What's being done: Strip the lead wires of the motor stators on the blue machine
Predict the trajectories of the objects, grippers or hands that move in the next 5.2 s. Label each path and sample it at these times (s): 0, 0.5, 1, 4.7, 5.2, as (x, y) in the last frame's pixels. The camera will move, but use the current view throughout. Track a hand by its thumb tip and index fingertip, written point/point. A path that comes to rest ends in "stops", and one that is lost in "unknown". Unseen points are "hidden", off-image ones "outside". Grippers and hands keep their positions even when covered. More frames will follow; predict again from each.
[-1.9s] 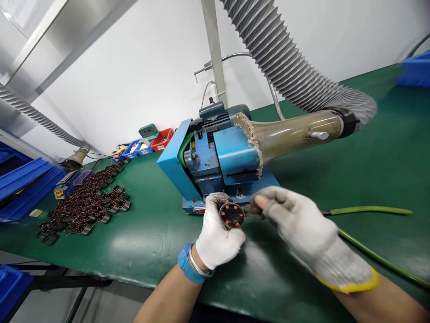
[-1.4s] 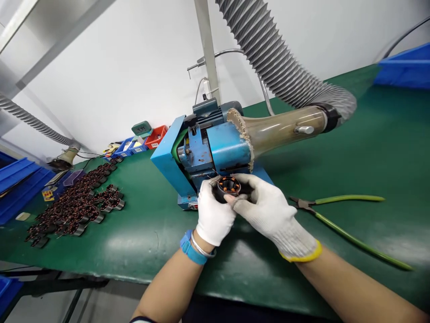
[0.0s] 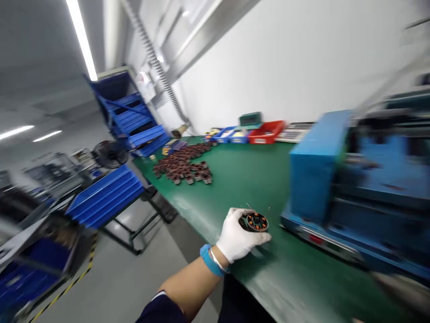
copper-wound motor stator: (255, 222) (208, 176) (208, 176) hidden hidden
left hand: (267, 237)/(252, 215) (208, 193)/(184, 188) (203, 180)/(182, 181) (86, 215)/(85, 218) (86, 219)/(86, 222)

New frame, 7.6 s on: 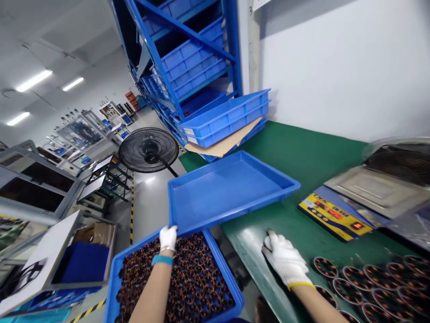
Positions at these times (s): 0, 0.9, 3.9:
empty blue plastic tray: (225, 190) (247, 184) (247, 184)
left hand: (175, 218)/(174, 220) outside unknown
right hand: (266, 245)/(267, 232) (227, 283)/(229, 272) unknown

